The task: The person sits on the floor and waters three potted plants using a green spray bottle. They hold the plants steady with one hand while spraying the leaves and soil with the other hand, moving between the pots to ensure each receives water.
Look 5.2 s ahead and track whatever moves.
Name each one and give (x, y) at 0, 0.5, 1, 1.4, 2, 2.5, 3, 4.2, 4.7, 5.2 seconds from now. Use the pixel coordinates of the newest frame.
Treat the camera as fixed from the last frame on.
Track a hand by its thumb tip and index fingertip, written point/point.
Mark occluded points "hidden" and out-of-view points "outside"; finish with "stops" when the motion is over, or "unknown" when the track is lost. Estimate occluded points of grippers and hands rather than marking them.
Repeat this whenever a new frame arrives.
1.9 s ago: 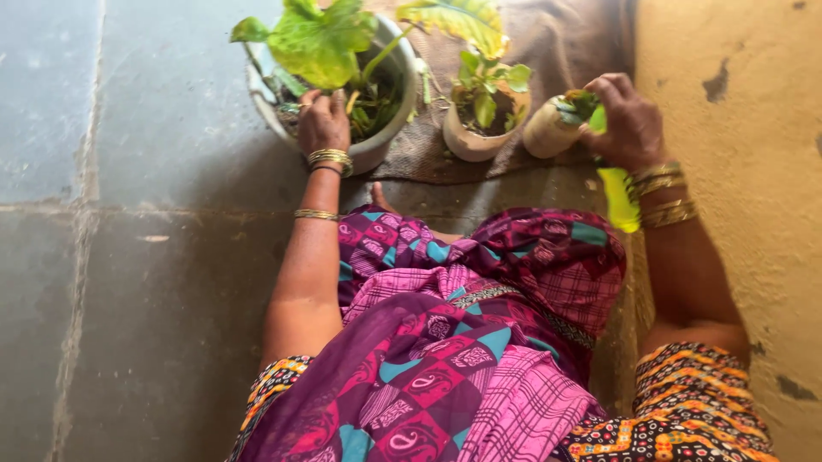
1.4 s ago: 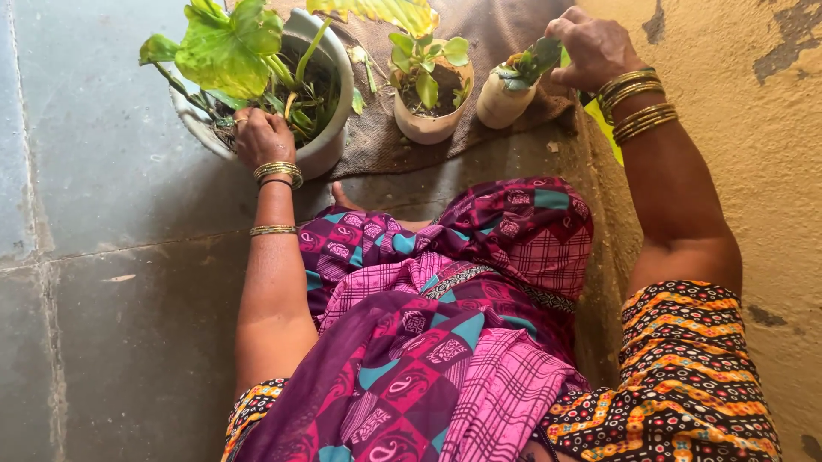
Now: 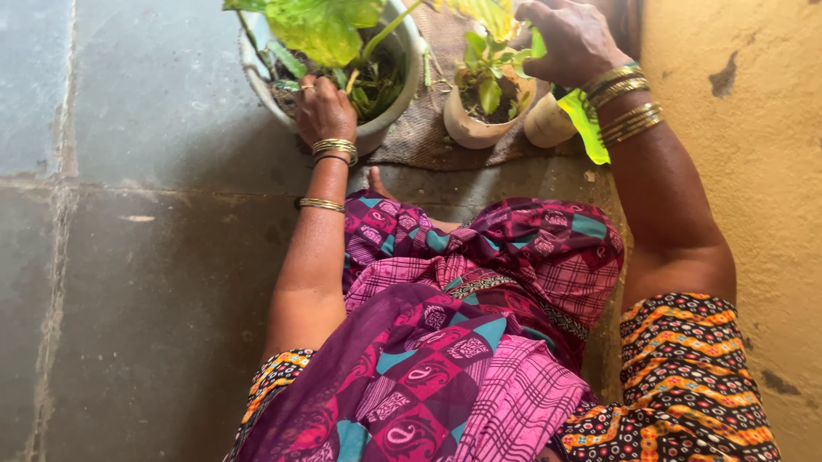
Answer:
green plastic spray bottle: (564, 96) (454, 104) (427, 124) (574, 161) (648, 137) (606, 123) (557, 99) (470, 132) (613, 181) (652, 145)
left hand: (340, 91)/(331, 91) (328, 93)/(322, 63) (332, 96)/(324, 66) (339, 94)/(323, 71) (338, 92)/(320, 65) (338, 92)/(321, 65) (337, 92)/(317, 65) (330, 93)/(316, 60) (337, 93)/(327, 70) (322, 95)/(314, 79)
right hand: (525, 62)/(521, 17) (410, 84)/(386, 46) (385, 101)/(364, 47) (542, 124)/(552, 84) (622, 103)/(630, 63) (572, 84)/(576, 40) (517, 66)/(515, 25) (438, 99)/(440, 48) (605, 139)/(632, 102) (630, 106)/(641, 66)

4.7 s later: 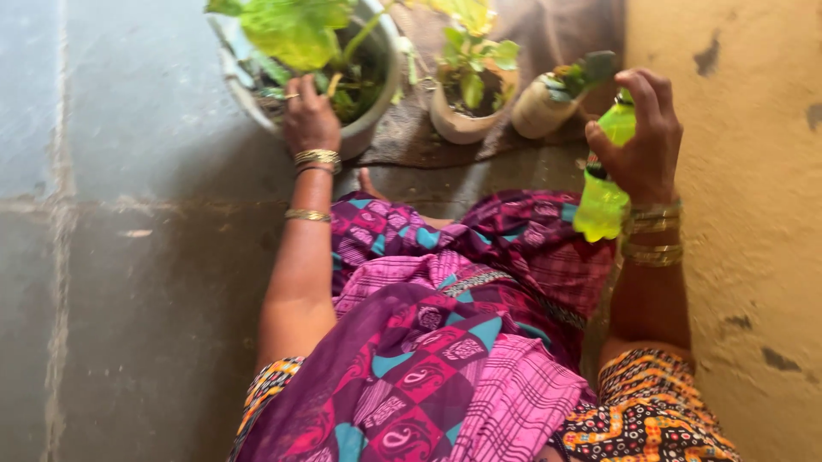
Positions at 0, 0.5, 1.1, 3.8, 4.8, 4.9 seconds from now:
green plastic spray bottle: (609, 167) (645, 127) (618, 112) (546, 73) (518, 78) (519, 78)
left hand: (323, 99)/(311, 76) (308, 101)/(298, 86) (429, 62)/(434, 49) outside (459, 35)/(463, 25) (464, 33)/(468, 22)
right hand: (597, 125)/(622, 85) (619, 89)/(628, 47) (581, 71)/(586, 34) (505, 28)/outside (473, 60)/(460, 16) (473, 59)/(461, 19)

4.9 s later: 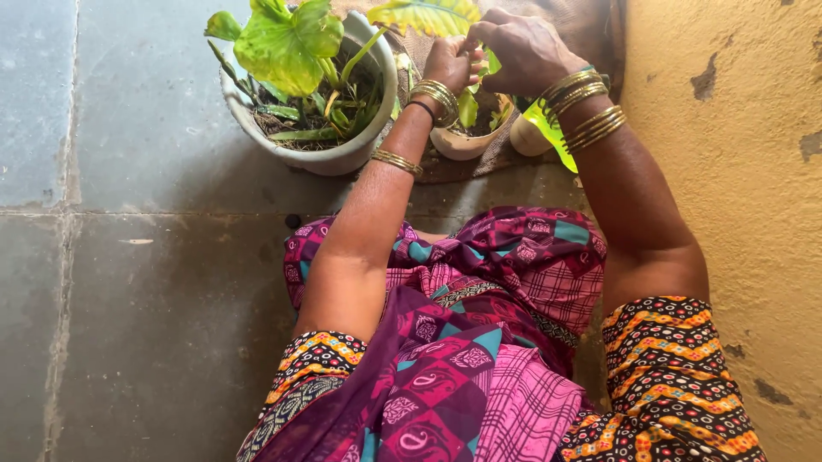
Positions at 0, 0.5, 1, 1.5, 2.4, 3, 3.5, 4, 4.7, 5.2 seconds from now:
green plastic spray bottle: (529, 105) (608, 129) (623, 148) (599, 151) (493, 114) (366, 40) (453, 103) (567, 196) (628, 187) (602, 149)
left hand: (475, 54)/(480, 43) (337, 97)/(338, 99) (322, 113)/(318, 116) (321, 113)/(317, 119) (308, 110)/(306, 110) unknown
right hand: (483, 84)/(472, 45) (576, 85)/(588, 44) (592, 119)/(596, 76) (568, 113)/(572, 70) (445, 89)/(434, 42) (312, 24)/(339, 18) (423, 57)/(439, 5) (571, 155)/(602, 116) (608, 141)/(623, 98) (576, 113)/(579, 82)

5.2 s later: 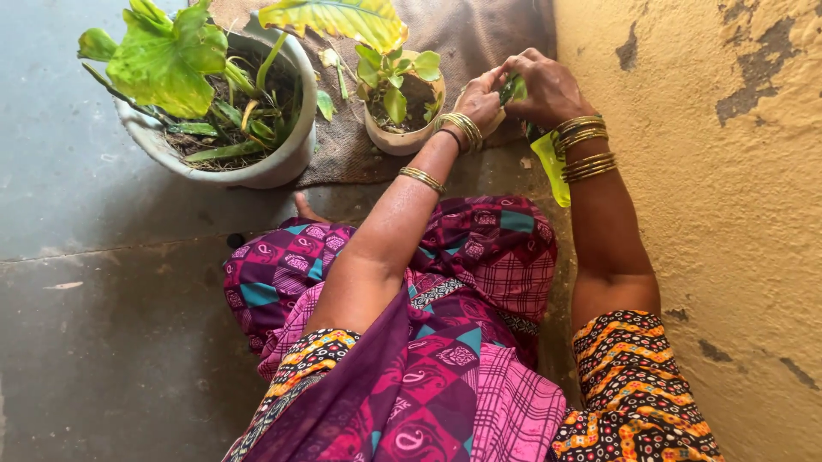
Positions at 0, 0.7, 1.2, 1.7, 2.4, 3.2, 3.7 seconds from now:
green plastic spray bottle: (537, 135) (471, 128) (435, 130) (329, 114) (281, 127) (377, 209) (358, 214)
left hand: (497, 100)/(507, 69) (365, 79)/(354, 60) (373, 65)/(377, 53) (244, 64)/(258, 83) (202, 46)/(194, 60) (221, 112)/(185, 96) (197, 113)/(196, 106)
right hand: (508, 103)/(506, 73) (431, 102)/(417, 61) (390, 100)/(377, 54) (282, 104)/(240, 62) (229, 97)/(202, 38) (366, 196)/(373, 155) (355, 206)/(356, 180)

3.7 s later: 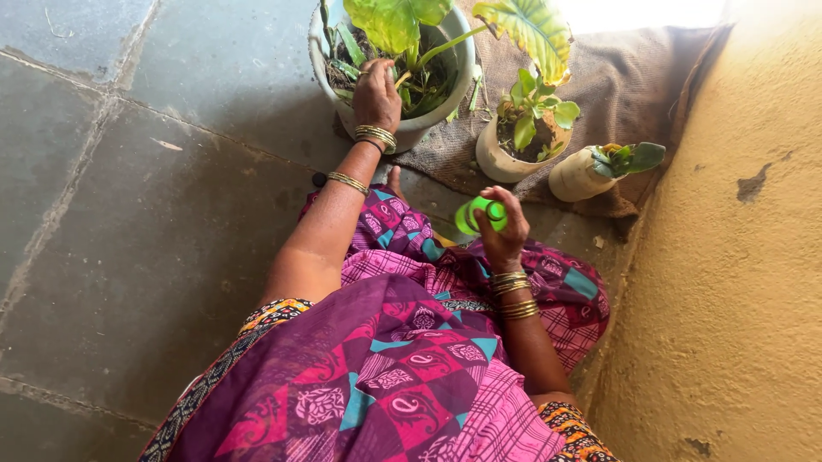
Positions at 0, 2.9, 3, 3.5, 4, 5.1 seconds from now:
green plastic spray bottle: (478, 216) (469, 218) (473, 220) (485, 191) (501, 196) (594, 197)
right hand: (477, 208)/(496, 187) (461, 218)/(480, 187) (462, 218)/(481, 188) (480, 184)/(525, 133) (484, 187)/(533, 150) (572, 176)/(641, 165)

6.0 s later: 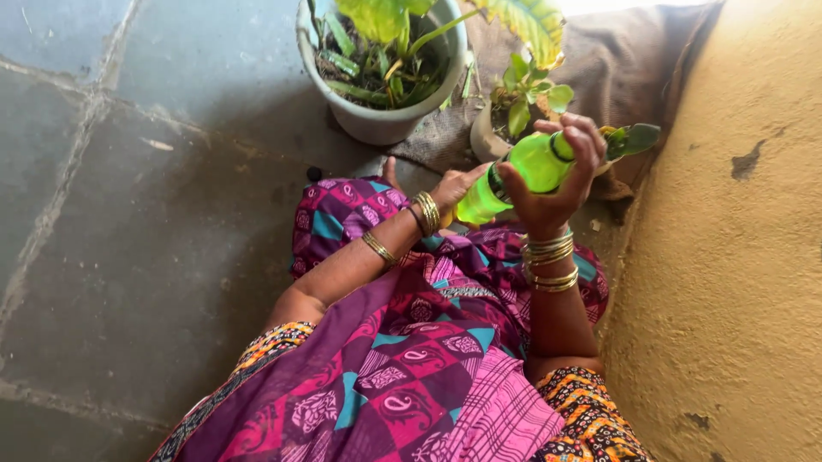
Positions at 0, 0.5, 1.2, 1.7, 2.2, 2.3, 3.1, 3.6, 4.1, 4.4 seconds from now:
green plastic spray bottle: (511, 181) (516, 171) (510, 143) (491, 75) (475, 18) (474, 17) (466, 34) (578, 121) (618, 119) (615, 118)
left hand: (487, 162)/(498, 183) (486, 156)/(498, 184) (446, 56)/(451, 69) outside outside outside outside (400, 57)/(385, 18) (393, 63)/(387, 23) (392, 63)/(387, 24)
right hand: (498, 167)/(566, 129) (497, 151)/(570, 113) (471, 110)/(475, 55) unknown

